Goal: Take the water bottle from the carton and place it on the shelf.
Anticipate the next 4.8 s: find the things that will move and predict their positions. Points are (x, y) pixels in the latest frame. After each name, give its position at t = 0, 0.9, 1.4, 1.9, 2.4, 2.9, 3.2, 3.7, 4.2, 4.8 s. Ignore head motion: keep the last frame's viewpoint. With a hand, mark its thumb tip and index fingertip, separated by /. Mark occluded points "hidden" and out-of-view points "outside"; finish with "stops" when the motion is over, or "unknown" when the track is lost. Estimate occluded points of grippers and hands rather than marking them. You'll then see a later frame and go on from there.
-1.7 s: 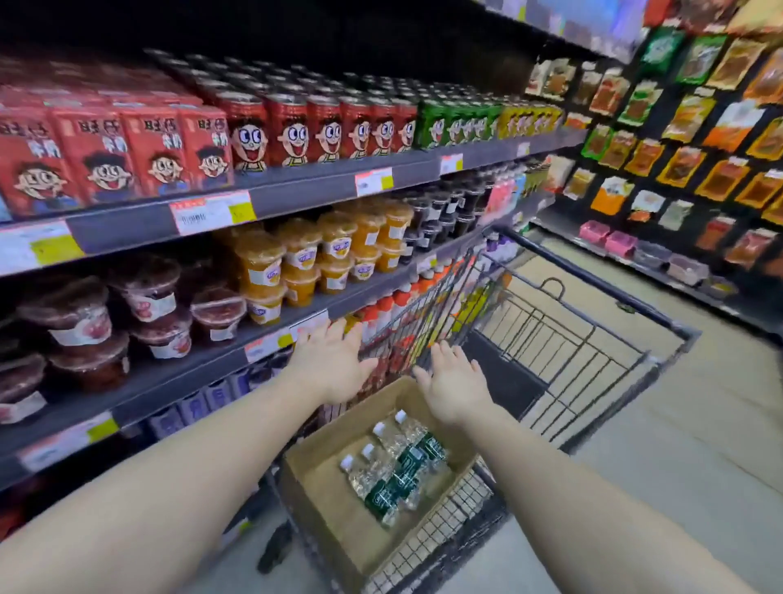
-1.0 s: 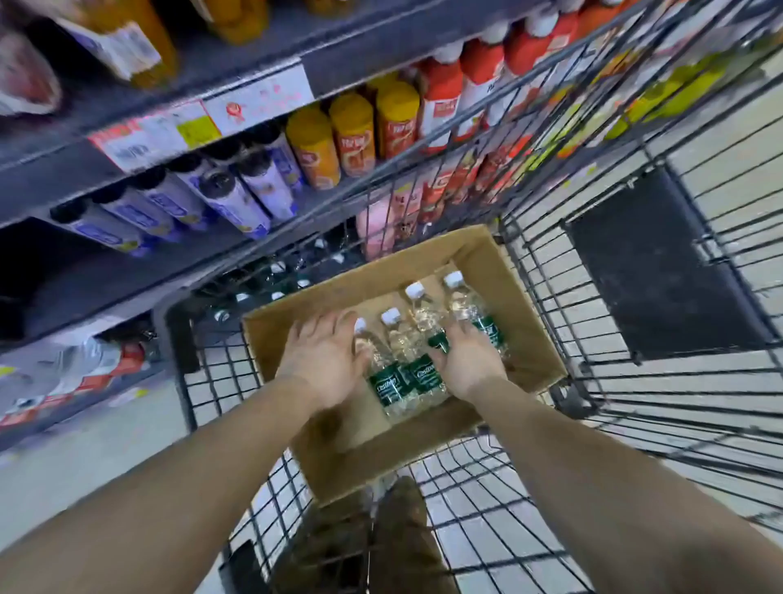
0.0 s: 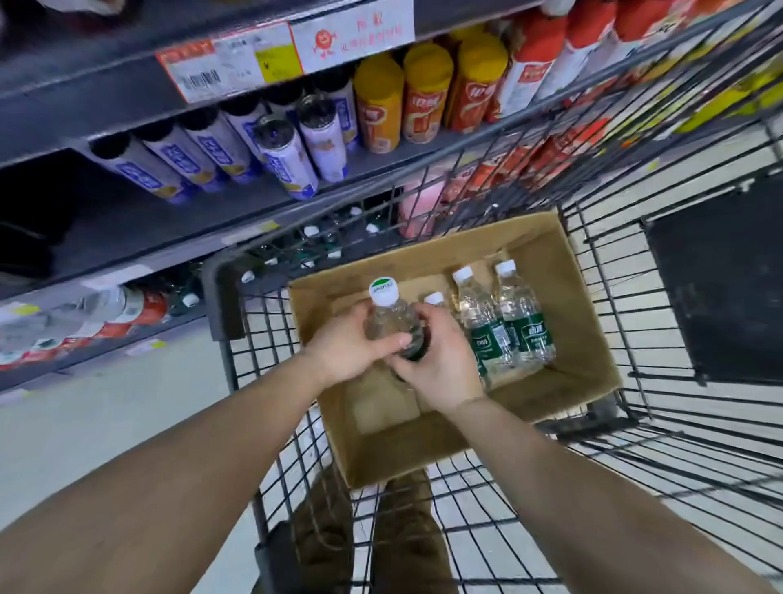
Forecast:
small green-label water bottle: (396, 326) (373, 355) outside hidden hidden hidden hidden hidden hidden hidden
small green-label water bottle: (450, 323) (447, 340) (151, 399) hidden hidden hidden hidden hidden hidden hidden
left hand: (408, 338)/(387, 309) (394, 359)/(376, 331) unknown
right hand: (388, 354)/(410, 309) (439, 369)/(467, 325) outside/(79, 367) unknown

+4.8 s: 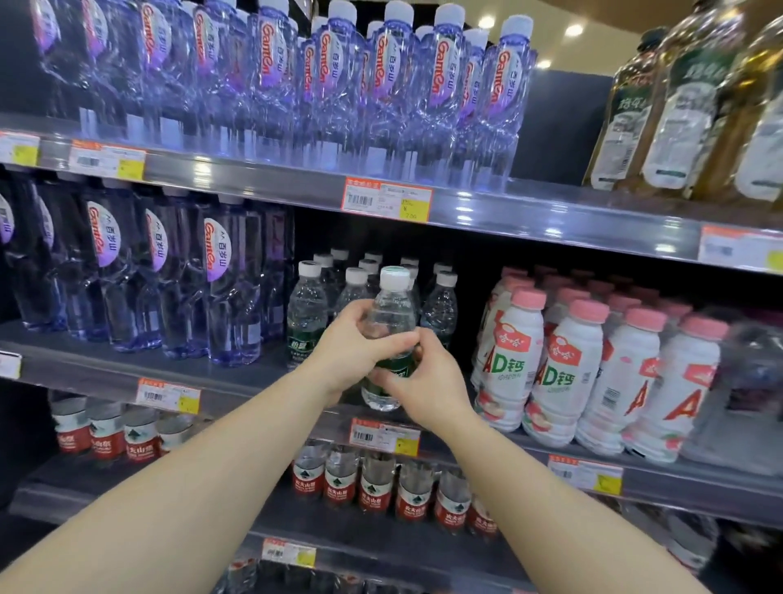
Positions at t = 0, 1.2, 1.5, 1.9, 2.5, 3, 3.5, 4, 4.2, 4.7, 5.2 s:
small green-label water bottle: (390, 339) (435, 336) stops
left hand: (418, 333)/(379, 301) (370, 369)/(351, 344) (479, 420)/(446, 384) outside outside outside outside outside outside outside outside
right hand: (365, 366)/(399, 333) (413, 370)/(457, 338) (524, 437)/(534, 386) outside unknown

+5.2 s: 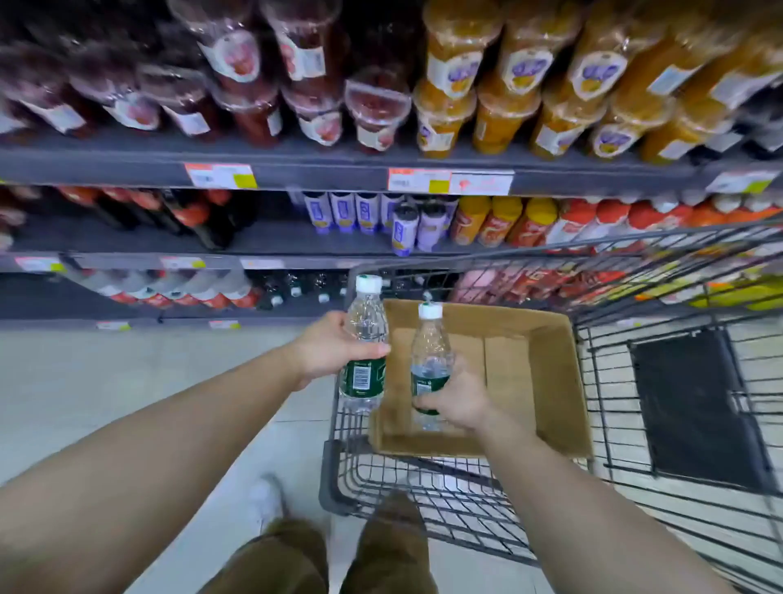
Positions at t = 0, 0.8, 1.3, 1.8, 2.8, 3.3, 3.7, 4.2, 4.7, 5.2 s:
small green-label water bottle: (363, 345) outside hidden hidden hidden hidden hidden hidden hidden hidden
small green-label water bottle: (429, 366) outside hidden hidden outside outside outside hidden hidden hidden
right hand: (414, 404)/(435, 373) outside unknown

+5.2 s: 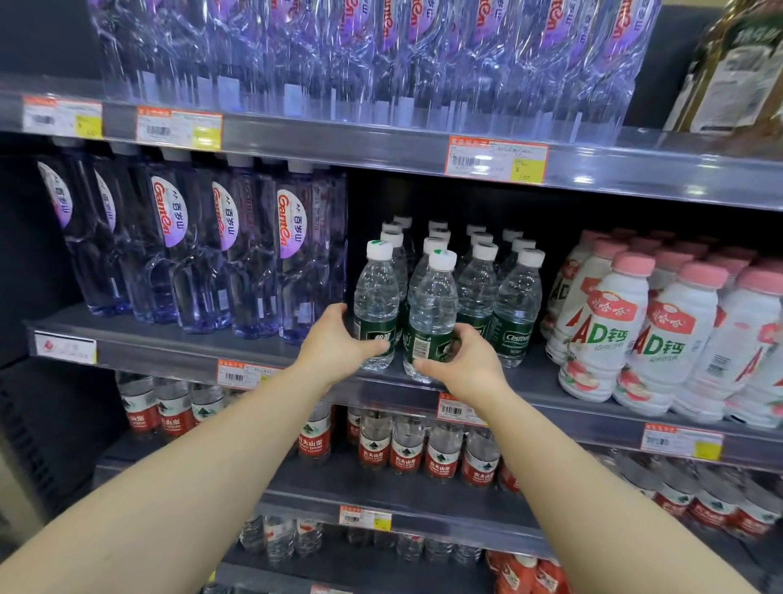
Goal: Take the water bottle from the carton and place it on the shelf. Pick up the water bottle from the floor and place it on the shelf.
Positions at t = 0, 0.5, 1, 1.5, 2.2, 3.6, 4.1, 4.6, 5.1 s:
small green-label water bottle: outside outside outside outside outside outside outside outside (478, 386)
small green-label water bottle: hidden hidden hidden hidden hidden outside outside outside (396, 444)
left hand: (389, 339)/(346, 303) (387, 351)/(361, 329) (388, 353)/(363, 330) (390, 354)/(356, 324) (92, 558)/(72, 471) outside outside (160, 560)/(165, 555) (407, 362)/(400, 361)
right hand: (412, 358)/(446, 324) (404, 356)/(444, 325) (395, 349)/(433, 331) (397, 351)/(436, 332) (143, 522)/(218, 446) outside outside (188, 556)/outside (468, 312)/(500, 331)

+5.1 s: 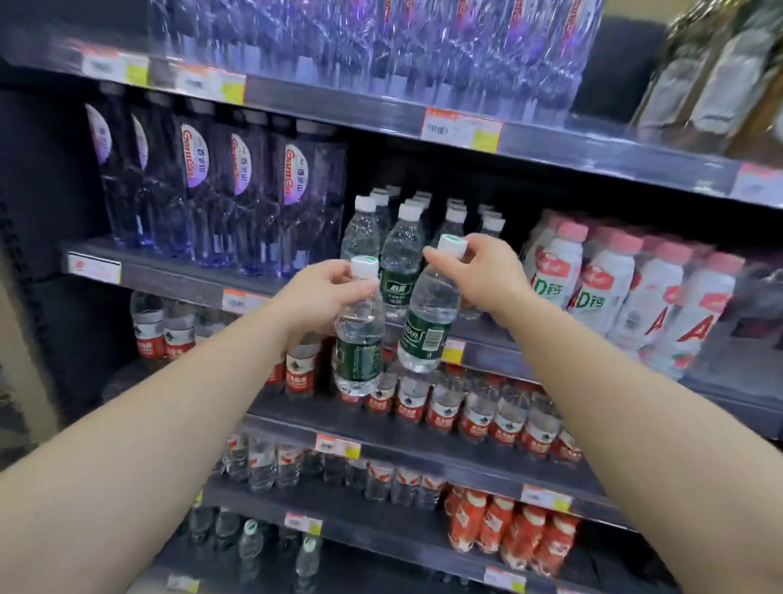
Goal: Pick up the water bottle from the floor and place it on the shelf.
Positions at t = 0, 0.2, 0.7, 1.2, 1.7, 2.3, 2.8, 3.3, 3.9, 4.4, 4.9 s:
small green-label water bottle: (431, 307) (462, 271) (454, 269) (450, 270) (440, 270) stops
small green-label water bottle: (358, 329) (370, 314) (371, 284) (377, 292) (371, 302) (367, 311) (363, 315) (379, 302) (415, 293) (496, 279) (486, 284)
left hand: (376, 281)/(372, 283) (387, 263)/(385, 263) (389, 238)/(388, 240) (393, 249)/(395, 244) (387, 261)/(389, 256) (385, 272)/(388, 266) (383, 276)/(383, 272) (398, 264)/(399, 260) (437, 251)/(435, 250) (451, 214)/(447, 224) (428, 235)/(426, 239)
right hand: (427, 247)/(454, 268) (455, 215)/(482, 240) (447, 222)/(469, 239) (427, 283)/(471, 281) (415, 301)/(448, 285) (415, 302)/(447, 285) (421, 307)/(455, 287) (418, 305)/(459, 290) (423, 322)/(450, 291) (471, 300)/(500, 292) (458, 313)/(492, 298)

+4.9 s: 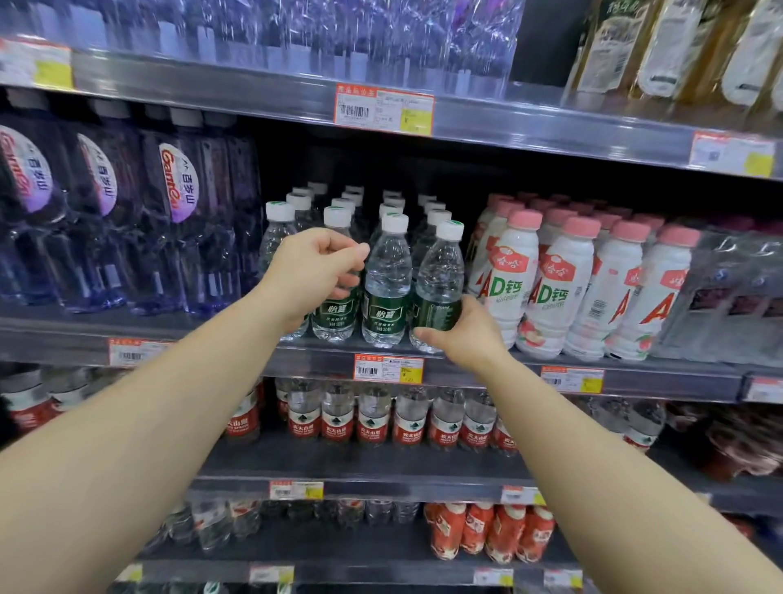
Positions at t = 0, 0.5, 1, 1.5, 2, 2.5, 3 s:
left hand: (363, 244)/(361, 249) (366, 261)/(363, 264) (362, 277)/(359, 280) (335, 301)/(331, 302) (303, 310)/(249, 274) (300, 315)/(256, 280) (296, 321)/(264, 288)
right hand: (411, 328)/(447, 302) (411, 325)/(449, 286) (411, 329)/(442, 298) (419, 329)/(449, 291) (375, 353)/(379, 325) (370, 351)/(374, 316) (369, 362)/(376, 327)

